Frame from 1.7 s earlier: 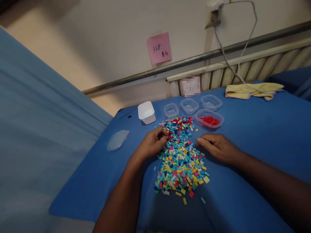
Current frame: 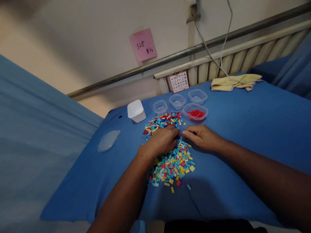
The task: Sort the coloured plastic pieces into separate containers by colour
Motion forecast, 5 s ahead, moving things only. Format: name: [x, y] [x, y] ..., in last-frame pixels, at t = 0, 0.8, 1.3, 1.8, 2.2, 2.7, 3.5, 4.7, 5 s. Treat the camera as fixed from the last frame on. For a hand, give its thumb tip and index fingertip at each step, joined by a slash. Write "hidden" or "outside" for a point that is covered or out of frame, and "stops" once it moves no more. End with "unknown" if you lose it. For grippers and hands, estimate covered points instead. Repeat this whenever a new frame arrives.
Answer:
left hand: [175, 139]/[176, 138] [175, 133]/[175, 133] [170, 115]/[171, 115] [154, 138]/[160, 137] [149, 141]/[157, 139] [155, 140]/[160, 139] [164, 128]/[166, 127] [166, 135]/[168, 137] [172, 139]/[173, 138]
right hand: [183, 133]/[188, 141] [181, 134]/[189, 140] [183, 134]/[186, 141] [183, 136]/[185, 142] [183, 138]/[186, 144] [183, 139]/[188, 145] [181, 135]/[186, 142] [176, 142]/[171, 140] [175, 138]/[173, 138]

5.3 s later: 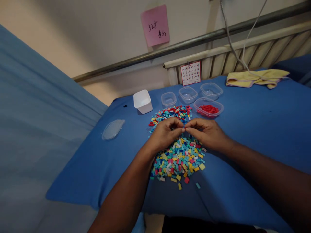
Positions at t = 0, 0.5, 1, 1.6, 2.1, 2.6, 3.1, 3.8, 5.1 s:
small red plastic piece: [185, 128] [190, 125] [190, 125] hidden hidden hidden hidden hidden hidden
small red plastic piece: hidden hidden hidden [189, 130] [193, 120] [206, 108] hidden hidden hidden
left hand: [185, 129]/[183, 128] [158, 134]/[165, 135] [168, 128]/[171, 129] [191, 134]/[187, 131] [169, 119]/[171, 118] [166, 126]/[169, 124] [162, 129]/[165, 129] [168, 130]/[167, 132] [166, 133]/[167, 133]
right hand: [186, 128]/[185, 128] [194, 128]/[190, 127] [192, 129]/[188, 127] [191, 133]/[183, 130] [197, 123]/[192, 120] [207, 111]/[202, 107] [192, 130]/[186, 129] [191, 130]/[186, 130] [191, 131]/[187, 132]

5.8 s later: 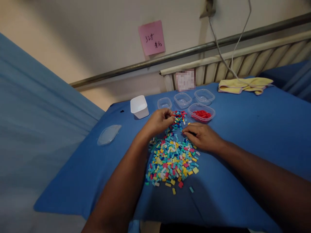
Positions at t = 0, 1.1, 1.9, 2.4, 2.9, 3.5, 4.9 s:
pile of coloured plastic pieces: [172, 153] [172, 153] [172, 153] [171, 155] [169, 157] [162, 159] [168, 158]
left hand: [174, 119]/[174, 119] [169, 131]/[171, 130] [178, 127]/[180, 120] [160, 137]/[162, 129] [160, 133]/[162, 123] [163, 157]/[167, 144] [183, 196]/[175, 158]
right hand: [185, 134]/[182, 135] [185, 133]/[182, 135] [185, 132]/[182, 135] [186, 134]/[182, 134] [164, 132]/[160, 124] unknown

